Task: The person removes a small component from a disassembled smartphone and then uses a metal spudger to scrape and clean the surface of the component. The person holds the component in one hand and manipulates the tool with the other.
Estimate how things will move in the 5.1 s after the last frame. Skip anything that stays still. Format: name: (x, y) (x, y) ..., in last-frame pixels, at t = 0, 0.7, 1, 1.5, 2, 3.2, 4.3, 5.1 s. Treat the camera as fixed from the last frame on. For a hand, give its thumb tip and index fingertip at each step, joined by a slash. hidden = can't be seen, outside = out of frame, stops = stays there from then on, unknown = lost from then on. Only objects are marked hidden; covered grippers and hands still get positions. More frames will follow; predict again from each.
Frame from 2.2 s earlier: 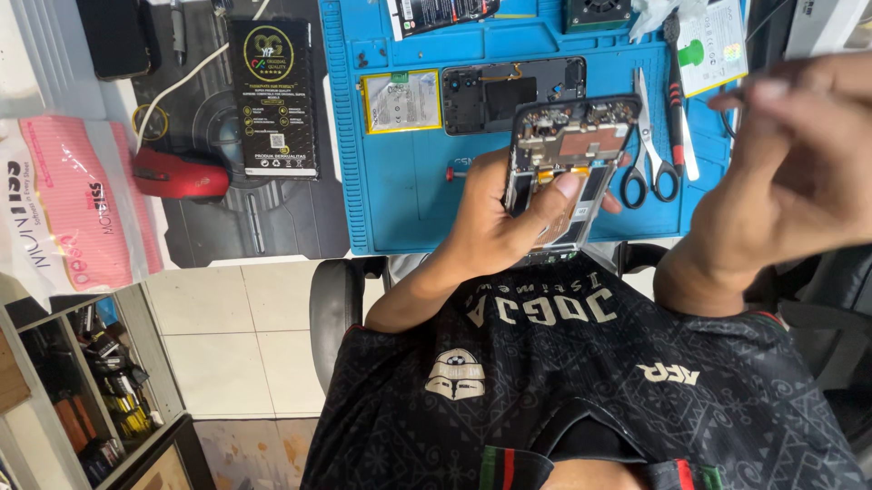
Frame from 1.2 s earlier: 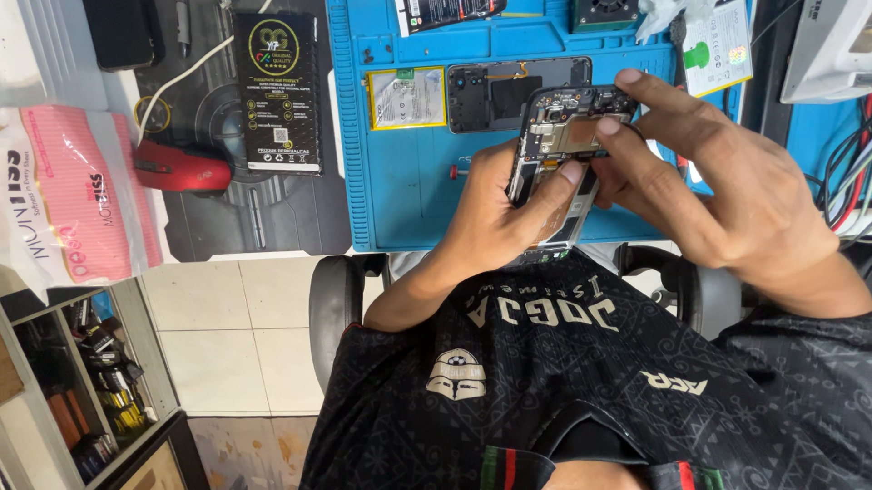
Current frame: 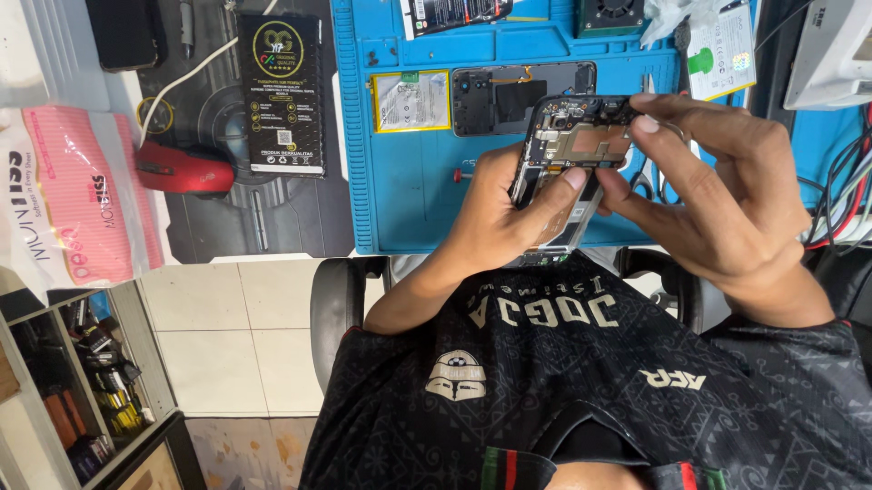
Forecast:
phone motherboard with copper shield: (582, 137) (585, 141) (579, 139) (568, 152) (571, 156) (574, 155) (579, 159) (579, 137)
left hand: (580, 176)/(587, 163) (575, 179)/(595, 152) (578, 177)/(600, 155) (587, 184)/(585, 167) (581, 186)/(582, 169) (588, 183)/(584, 171) (587, 186)/(585, 183) (577, 173)/(585, 149)
right hand: (610, 175)/(636, 124) (611, 178)/(644, 126) (605, 163)/(639, 112) (597, 162)/(579, 135) (631, 160)/(585, 135) (631, 148)/(595, 127) (635, 163)/(588, 132) (613, 160)/(635, 99)

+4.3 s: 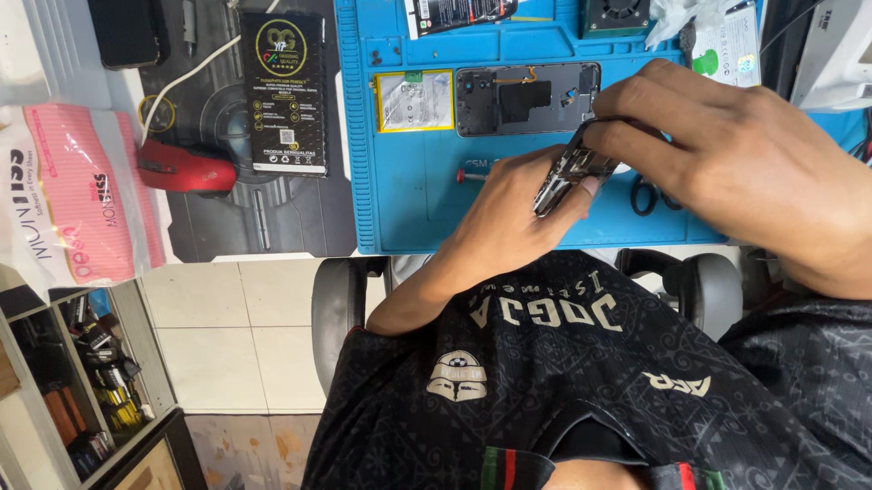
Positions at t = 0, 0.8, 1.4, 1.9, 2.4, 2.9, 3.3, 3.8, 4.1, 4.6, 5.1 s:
opened smartphone chassis: (572, 170) (576, 172) (574, 176) (567, 186) (566, 191) (575, 180) (579, 185) (580, 186) (580, 186) (575, 184) (531, 166)
phone motherboard with copper shield: (586, 157) (586, 135) (587, 139) (591, 149) (595, 152) (625, 136) (638, 92) (604, 94) (603, 93) (603, 88) (676, 39)
left hand: (594, 184)/(592, 181) (584, 171)/(592, 147) (578, 174)/(586, 147) (576, 182)/(587, 164) (577, 187)/(582, 174) (582, 180)/(591, 162) (582, 188)/(592, 186) (587, 187)/(606, 178) (586, 185)/(606, 176) (582, 180)/(604, 169) (524, 158)/(551, 131)
right hand: (643, 161)/(596, 130) (621, 158)/(644, 96) (608, 168)/(650, 98) (613, 180)/(658, 111) (617, 182)/(656, 115) (659, 156)/(664, 112) (698, 81)/(685, 90) (656, 69)/(628, 103) (655, 71)/(620, 99) (658, 65)/(620, 97) (725, 39)/(674, 58)

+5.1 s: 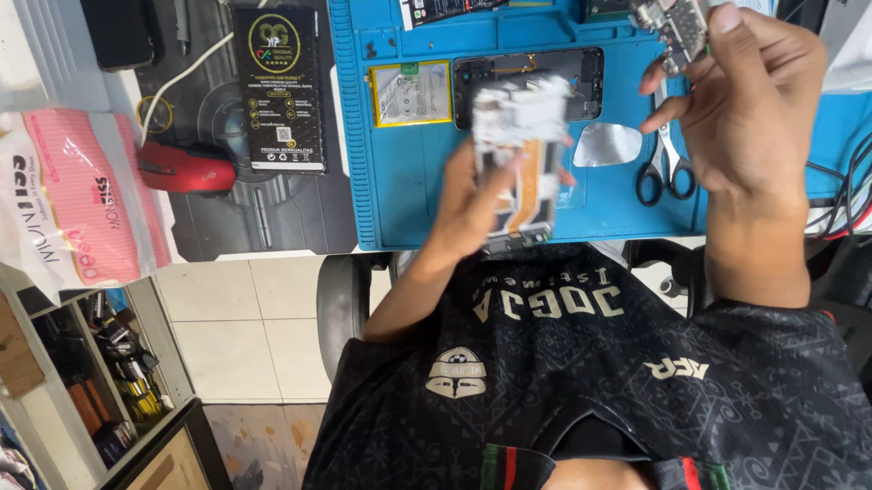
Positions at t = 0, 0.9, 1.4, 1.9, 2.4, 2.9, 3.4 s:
opened smartphone chassis: (519, 163) (513, 220) (500, 214) (523, 206) (541, 206) stops
phone motherboard with copper shield: (673, 24) (645, 79) (629, 97) (625, 96) (608, 97) (615, 84) (581, 167)
small red-capped screwdriver: (461, 173) (461, 173) (461, 173) (461, 173) (461, 173) (504, 159) hidden
left hand: (517, 154)/(545, 125) (538, 259)/(456, 179) (499, 242)/(434, 159) (525, 233)/(449, 176) (535, 241)/(470, 171) (475, 155)/(470, 135) (483, 160)/(544, 92)
right hand: (725, 23)/(672, 45) (694, 96)/(658, 117) (675, 107)/(650, 118) (672, 108)/(652, 142) (652, 120)/(631, 122) (633, 111)/(629, 104) (620, 146)/(623, 146)

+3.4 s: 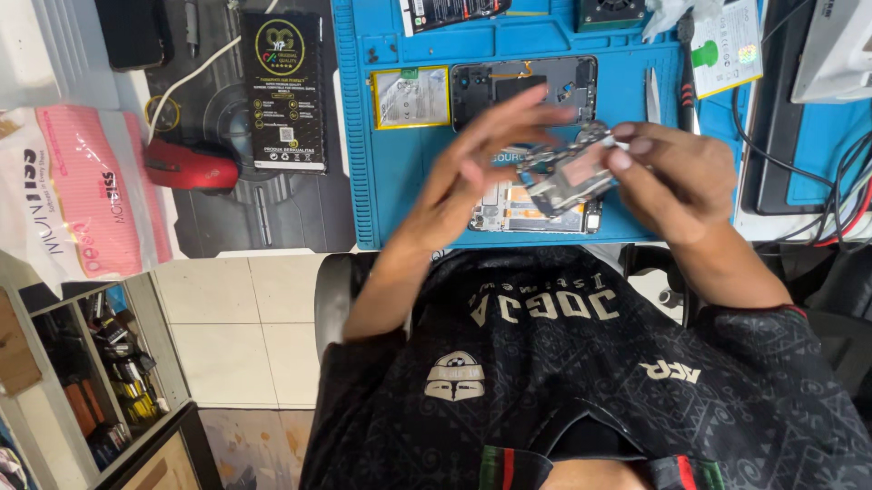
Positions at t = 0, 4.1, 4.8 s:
phone motherboard with copper shield: (572, 170) (539, 24) (538, 30)
left hand: (477, 163)/(535, 97) outside outside
right hand: (609, 150)/(612, 149) outside (698, 11)/outside

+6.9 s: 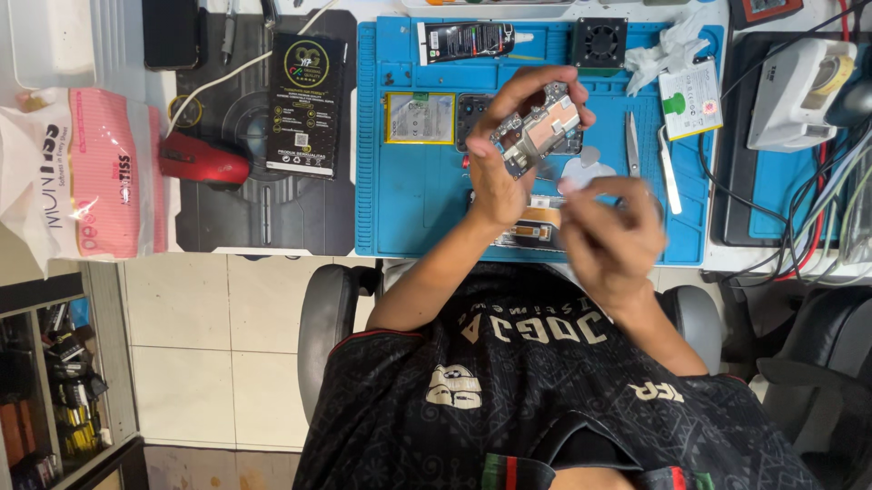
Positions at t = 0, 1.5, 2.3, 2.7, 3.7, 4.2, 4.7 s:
black and red toothbrush: (589, 204) (616, 165) (591, 198) (612, 173) (599, 181) (595, 182) (606, 175)
left hand: (462, 147)/(568, 85) (500, 174)/(574, 91) (492, 166)/(575, 90) (490, 163)/(572, 86) (485, 154)/(568, 90) stops
right hand: (565, 201)/(569, 178) (596, 178)/(603, 155) (584, 191)/(590, 171) (592, 182)/(597, 163) (585, 189)/(593, 164) (593, 183)/(599, 160) (596, 184)/(603, 158)

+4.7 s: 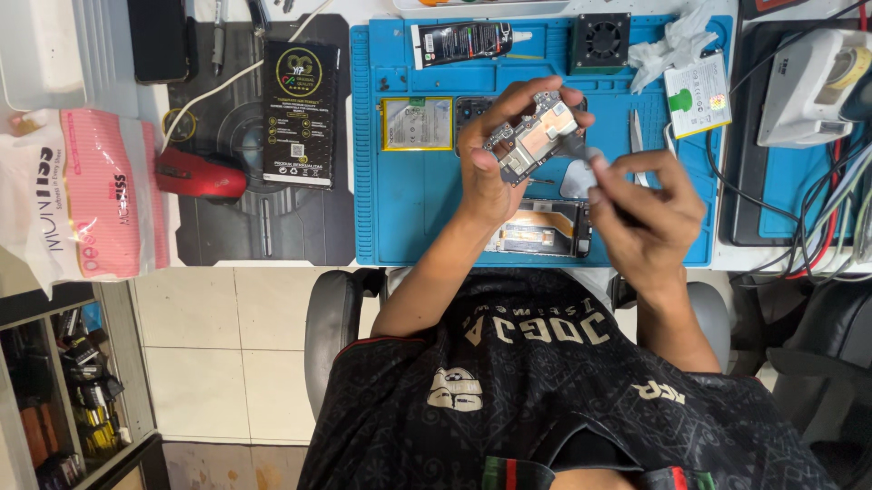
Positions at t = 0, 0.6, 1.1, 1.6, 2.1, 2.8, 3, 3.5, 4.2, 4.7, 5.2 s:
phone motherboard with copper shield: (531, 137) (532, 134) (534, 136) (534, 134) (539, 131) (550, 135) (568, 137) (553, 132) (570, 132) (588, 139) (547, 105)
black and red toothbrush: (604, 177) (589, 191) (571, 208) (577, 196) (586, 201) (670, 165) (633, 149) (629, 142) (632, 116) (668, 124) (607, 189)
left hand: (476, 165)/(557, 92) (482, 167)/(555, 91) (491, 180)/(550, 93) (493, 181)/(546, 87) (497, 195)/(544, 84) (514, 205)/(552, 83) (540, 216)/(564, 87) (539, 192)/(557, 96) (505, 141)/(561, 84) (557, 199)/(565, 88) (546, 178)/(522, 72)
right hand: (594, 186)/(600, 161) (582, 205)/(581, 178) (573, 209)/(571, 182) (573, 215)/(569, 188) (581, 211)/(582, 184) (612, 207)/(623, 171) (592, 189)/(608, 158) (570, 175)/(601, 153) (588, 148)/(595, 140) (618, 145)/(627, 134) (590, 192)/(601, 151)

